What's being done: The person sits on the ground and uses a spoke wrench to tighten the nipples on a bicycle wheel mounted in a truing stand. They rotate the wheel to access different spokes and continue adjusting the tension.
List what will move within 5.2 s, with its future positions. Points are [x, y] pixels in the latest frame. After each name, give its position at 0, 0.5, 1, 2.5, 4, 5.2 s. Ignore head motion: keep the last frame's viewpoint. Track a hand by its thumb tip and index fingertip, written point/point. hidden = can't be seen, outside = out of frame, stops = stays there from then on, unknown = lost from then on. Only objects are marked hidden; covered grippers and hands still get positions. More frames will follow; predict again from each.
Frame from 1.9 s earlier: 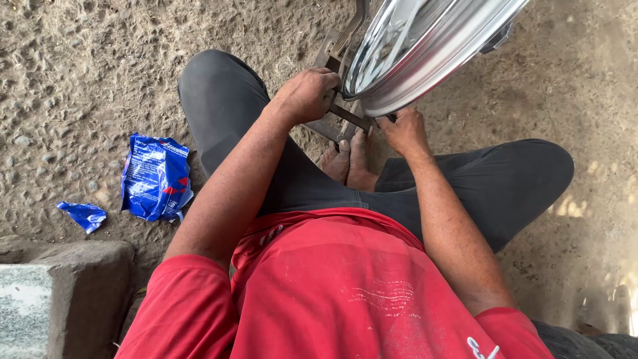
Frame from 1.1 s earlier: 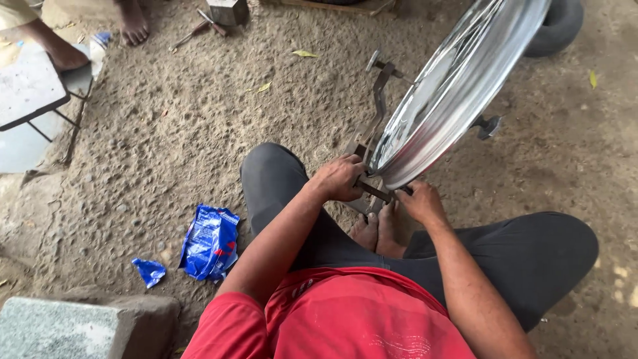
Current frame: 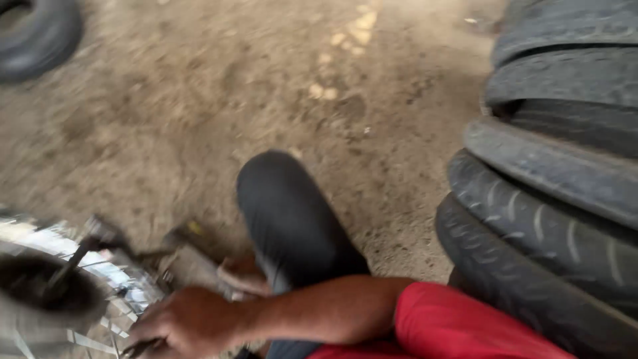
chrome spoked wheel: [55, 294] [55, 294] [55, 294] [55, 294] [14, 280] outside
dark metal spoke wrench: [143, 348] hidden hidden [157, 308] hidden hidden

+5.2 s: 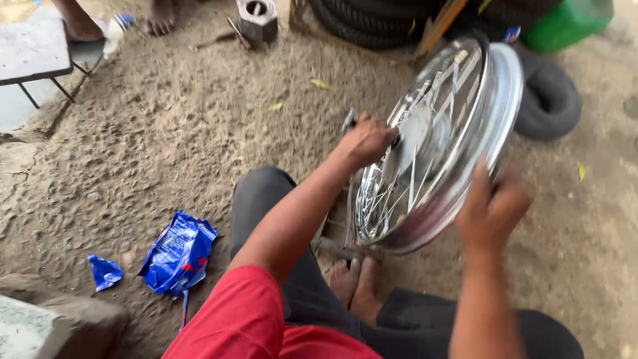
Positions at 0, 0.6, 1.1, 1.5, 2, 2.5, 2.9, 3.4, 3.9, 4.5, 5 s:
chrome spoked wheel: [439, 145] [442, 142] [438, 162] [436, 147] stops
dark metal spoke wrench: hidden hidden [444, 260] [446, 260] [434, 260] [424, 261] [417, 262] [412, 262] [409, 261] [419, 259] [419, 270]
small dark metal pin tool: [396, 141] [395, 143] hidden hidden hidden [367, 245] [366, 245] hidden hidden hidden hidden
right hand: [479, 164]/[479, 185] [417, 241]/[420, 234] [430, 251]/[427, 253] [431, 250]/[431, 247] [421, 253]/[422, 250] [410, 255]/[412, 253] [404, 256]/[408, 256] [400, 258]/[405, 252] [401, 256]/[400, 251] [411, 252]/[408, 250] [405, 260]/[411, 260]

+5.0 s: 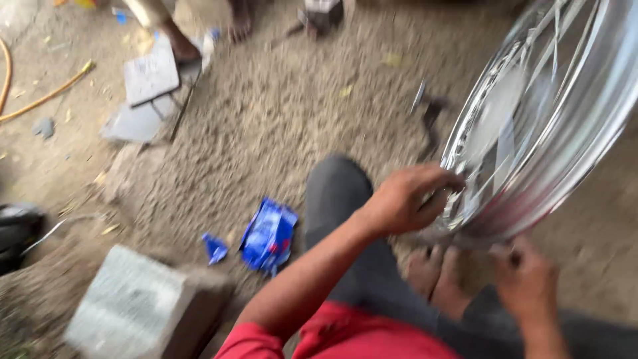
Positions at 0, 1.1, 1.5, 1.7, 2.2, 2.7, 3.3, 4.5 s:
chrome spoked wheel: [533, 115] [531, 93] [534, 158] [520, 151] [550, 147] [540, 145] [513, 154] [512, 163]
dark metal spoke wrench: [514, 259] [496, 261] [488, 266] [501, 268] [546, 274] [545, 276] [539, 274] hidden
left hand: [441, 196]/[457, 186] [368, 159]/[367, 156] [364, 162]/[361, 162] [369, 163]/[365, 163] stops
right hand: [495, 247]/[504, 248] [466, 246]/[476, 242] [468, 254]/[475, 241] [506, 250]/[510, 249] [504, 258]/[514, 263] [496, 257]/[512, 260] [495, 256]/[513, 258] [482, 250]/[492, 245]

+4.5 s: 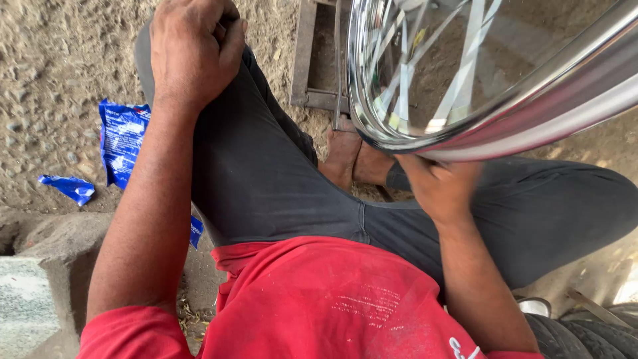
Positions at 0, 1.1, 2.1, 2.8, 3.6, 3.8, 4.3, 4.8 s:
chrome spoked wheel: [478, 65] [475, 69] outside outside outside outside outside outside
dark metal spoke wrench: hidden hidden [448, 136] [439, 136] [501, 112] [505, 104] [535, 91] [534, 97]
left hand: [229, 28]/[227, 27] [234, 27]/[226, 25] [370, 139]/[385, 109] [396, 133]/[404, 127] [470, 88]/[475, 83] [469, 91]/[475, 83] [461, 100]/[466, 85] [460, 118]/[474, 104]
right hand: [401, 147]/[413, 136] [413, 158]/[435, 137] [454, 140]/[455, 126] [445, 147]/[444, 125] [500, 123]/[511, 99] [496, 105]/[507, 80] [530, 92]/[539, 72] [521, 99]/[537, 83]

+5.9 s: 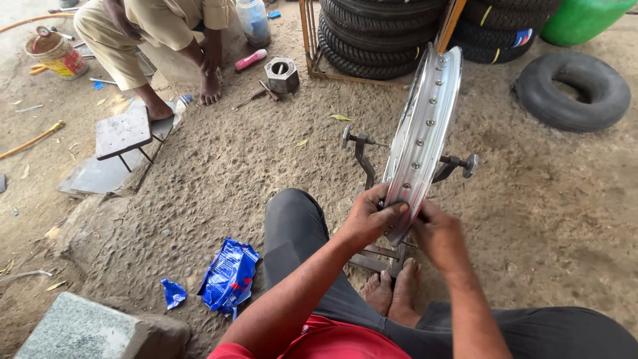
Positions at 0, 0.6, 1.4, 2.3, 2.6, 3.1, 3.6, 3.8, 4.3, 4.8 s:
chrome spoked wheel: [421, 145] [421, 138] [422, 139] [416, 152] [410, 163] [408, 151] [423, 138] [424, 137] [420, 139] [418, 140]
dark metal spoke wrench: [422, 216] [425, 221] [428, 216] [424, 222] [436, 209] [440, 192] [438, 207] [442, 208] [439, 203] [446, 161]
small dark metal pin tool: [381, 203] [378, 210] [374, 223] hidden hidden hidden hidden hidden hidden hidden
left hand: [406, 206]/[408, 200] [401, 215]/[402, 209] [398, 228]/[401, 212] [400, 217]/[401, 213] [402, 205]/[402, 187] [398, 207]/[400, 197] [402, 198]/[406, 182] [404, 195]/[410, 182] [402, 194]/[411, 180] [402, 194]/[412, 185]
right hand: [410, 219]/[409, 204] [414, 223]/[415, 213] [422, 224]/[428, 209] [419, 223]/[421, 216] [427, 210]/[428, 207] [446, 199]/[441, 197] [438, 206]/[435, 206] [450, 206]/[447, 205] [441, 197]/[440, 195] [438, 161]/[443, 161]

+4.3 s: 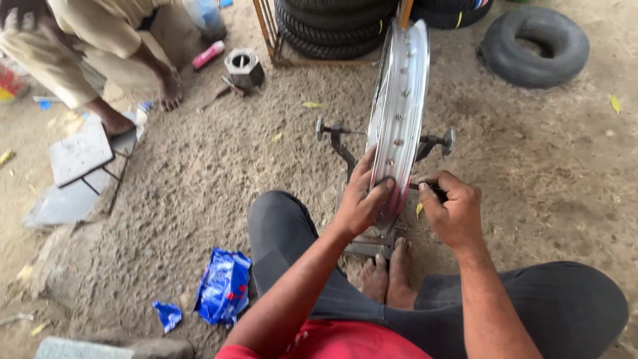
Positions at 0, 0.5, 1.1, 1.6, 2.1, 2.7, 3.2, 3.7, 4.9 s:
dark metal spoke wrench: [425, 188] [427, 145] [431, 142] [435, 139] [429, 190] [403, 223] [413, 210] [423, 197] hidden
left hand: [387, 184]/[393, 168] [387, 184]/[395, 173] [391, 170]/[396, 170] [395, 175]/[400, 167] stops
right hand: [426, 183]/[424, 181] [419, 147]/[423, 145] [416, 196]/[411, 212] [429, 143]/[430, 164] [435, 166]/[431, 187] [414, 203]/[405, 221] [435, 126]/[430, 144] [427, 181]/[422, 201] [429, 151]/[432, 166]

